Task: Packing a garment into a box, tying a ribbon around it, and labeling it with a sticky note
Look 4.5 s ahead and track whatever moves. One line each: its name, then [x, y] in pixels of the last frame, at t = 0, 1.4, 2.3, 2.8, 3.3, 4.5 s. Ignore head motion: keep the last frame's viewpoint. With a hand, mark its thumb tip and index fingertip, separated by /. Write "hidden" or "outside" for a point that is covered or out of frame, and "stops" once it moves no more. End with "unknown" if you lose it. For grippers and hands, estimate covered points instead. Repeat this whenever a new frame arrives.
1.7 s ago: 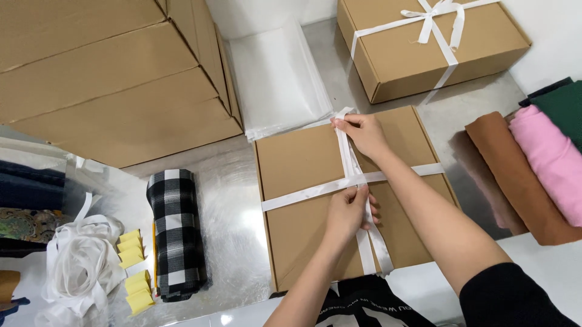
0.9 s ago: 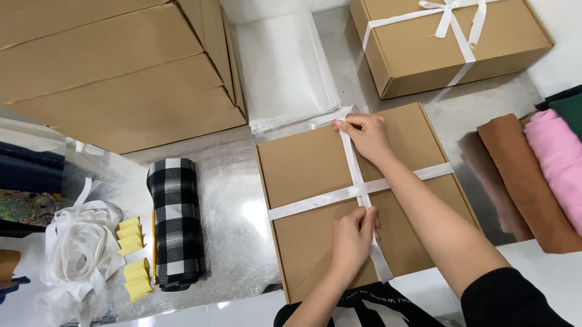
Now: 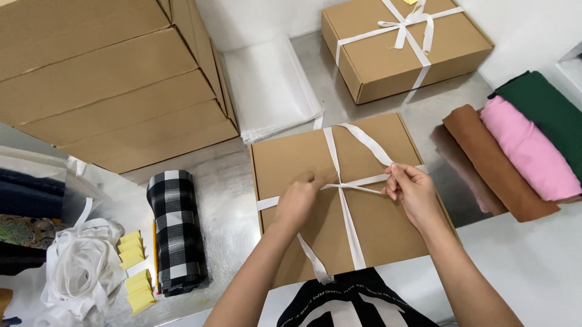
left hand: [313, 191]/[328, 182] [314, 197]/[334, 191] [316, 197]/[336, 193] [317, 202]/[332, 198] [319, 196]/[329, 191] [315, 197]/[328, 195]
right hand: [394, 165]/[386, 170] [379, 207]/[381, 198] [382, 302]/[376, 296] [411, 284]/[401, 281] [411, 254]/[398, 243] [382, 208]/[378, 216]

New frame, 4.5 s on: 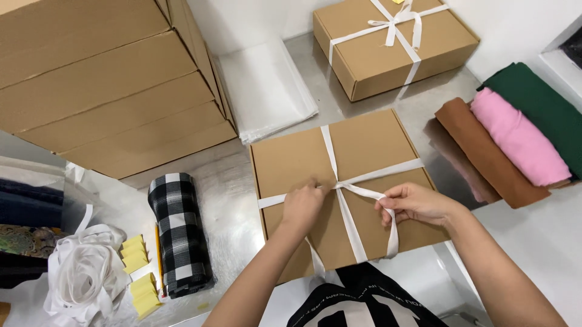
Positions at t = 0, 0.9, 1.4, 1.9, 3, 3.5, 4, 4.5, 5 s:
white ribbon: [338, 185] [338, 169] [338, 185] [341, 179] [342, 176] [344, 179] [345, 180] [351, 184] [349, 179]
left hand: [314, 195]/[326, 193] [321, 148]/[327, 151] [337, 173]/[339, 177] [344, 176]/[349, 169] [356, 167]/[356, 159] [350, 175]/[349, 169] [350, 180]/[340, 168] [355, 185]/[357, 181] [346, 177]/[352, 176]
right hand: [379, 202]/[376, 210] [373, 142]/[364, 146] [357, 169]/[351, 172] [351, 172]/[341, 174] [349, 189]/[339, 173] [355, 189]/[350, 170] [360, 187]/[352, 182] [361, 172]/[353, 166] [358, 174]/[350, 176]

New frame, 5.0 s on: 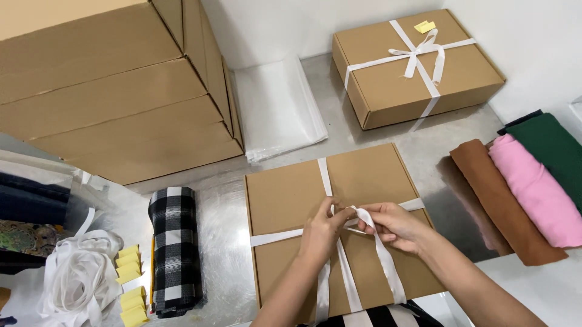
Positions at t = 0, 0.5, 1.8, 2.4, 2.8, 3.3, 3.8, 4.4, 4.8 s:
white ribbon: [350, 220] [345, 223] [355, 218] [338, 216] [337, 217] [335, 217] [340, 219] [340, 216] [339, 214]
left hand: [347, 218]/[353, 217] [344, 223]/[347, 220] [354, 231]/[356, 224] [227, 195]/[224, 192] [349, 197]/[346, 178] [361, 199]/[353, 170] [328, 190]/[328, 182] [315, 223]/[315, 211] [305, 207]/[308, 189]
right hand: [360, 213]/[352, 213] [352, 218]/[348, 218] [383, 209]/[384, 193] [343, 248]/[338, 243] [332, 257]/[344, 259] [315, 262]/[311, 256] [375, 227]/[373, 219] [380, 171]/[379, 170] [345, 203]/[343, 199]

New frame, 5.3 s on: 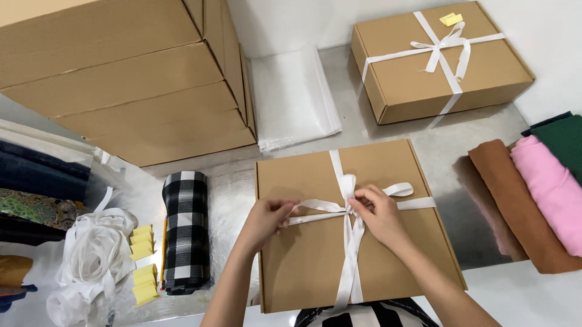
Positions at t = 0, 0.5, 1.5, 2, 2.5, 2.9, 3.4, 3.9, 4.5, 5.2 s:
left hand: [293, 205]/[296, 204] [287, 281]/[303, 287] [343, 216]/[343, 213] [341, 212]/[339, 211] [332, 203]/[329, 196] [317, 217]/[315, 207] [338, 196]/[331, 205] [323, 195]/[313, 205] [320, 202]/[313, 209] [328, 219]/[327, 220]
right hand: [352, 202]/[352, 199] [339, 196]/[332, 192] [353, 244]/[356, 217] [357, 238]/[368, 232] [434, 229]/[431, 222] [399, 210]/[407, 189] [401, 191]/[403, 186] [410, 193]/[413, 194] [414, 197]/[417, 196] [415, 197]/[419, 195]

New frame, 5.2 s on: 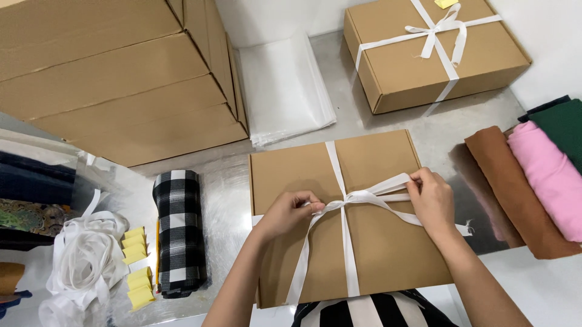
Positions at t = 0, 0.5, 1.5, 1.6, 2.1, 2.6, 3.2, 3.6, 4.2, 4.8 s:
white ribbon: [346, 200] [346, 201] [346, 200] [344, 201] [338, 206] stops
left hand: [322, 209]/[322, 211] [327, 212]/[324, 214] [329, 203]/[323, 207] [330, 192]/[325, 201] [323, 194]/[320, 203] [321, 194]/[317, 204] [344, 192]/[333, 197] [323, 185]/[312, 188] [297, 164]/[293, 167] [294, 171]/[292, 170]
right hand: [409, 183]/[413, 181] [408, 183]/[412, 182] [398, 184]/[402, 168] [382, 188]/[377, 167] [339, 209]/[342, 207] [339, 209]/[342, 206] [337, 210]/[341, 206] [336, 209]/[339, 204] [371, 213]/[363, 195] [394, 215]/[380, 206]

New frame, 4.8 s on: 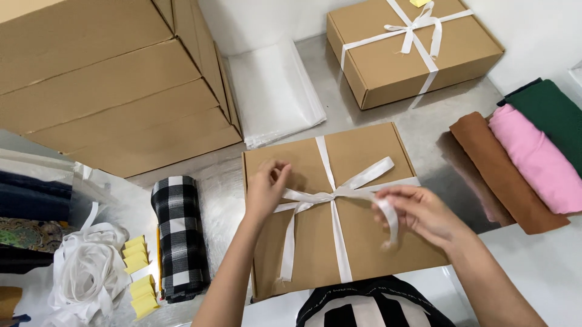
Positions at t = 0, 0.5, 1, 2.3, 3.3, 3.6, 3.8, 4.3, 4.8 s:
left hand: [290, 167]/[288, 167] [352, 196]/[342, 179] [342, 183]/[335, 181] [279, 212]/[293, 217] [324, 209]/[317, 203] [331, 211]/[328, 211] [330, 221]/[326, 222] [273, 208]/[266, 201] [263, 189]/[254, 186]
right hand: [389, 202]/[375, 195] [376, 130]/[367, 118] [397, 157]/[392, 144] [385, 199]/[381, 202] [332, 189]/[334, 194] [332, 187]/[335, 192] [329, 185]/[335, 192] [365, 147]/[366, 137] [378, 139]/[379, 131]

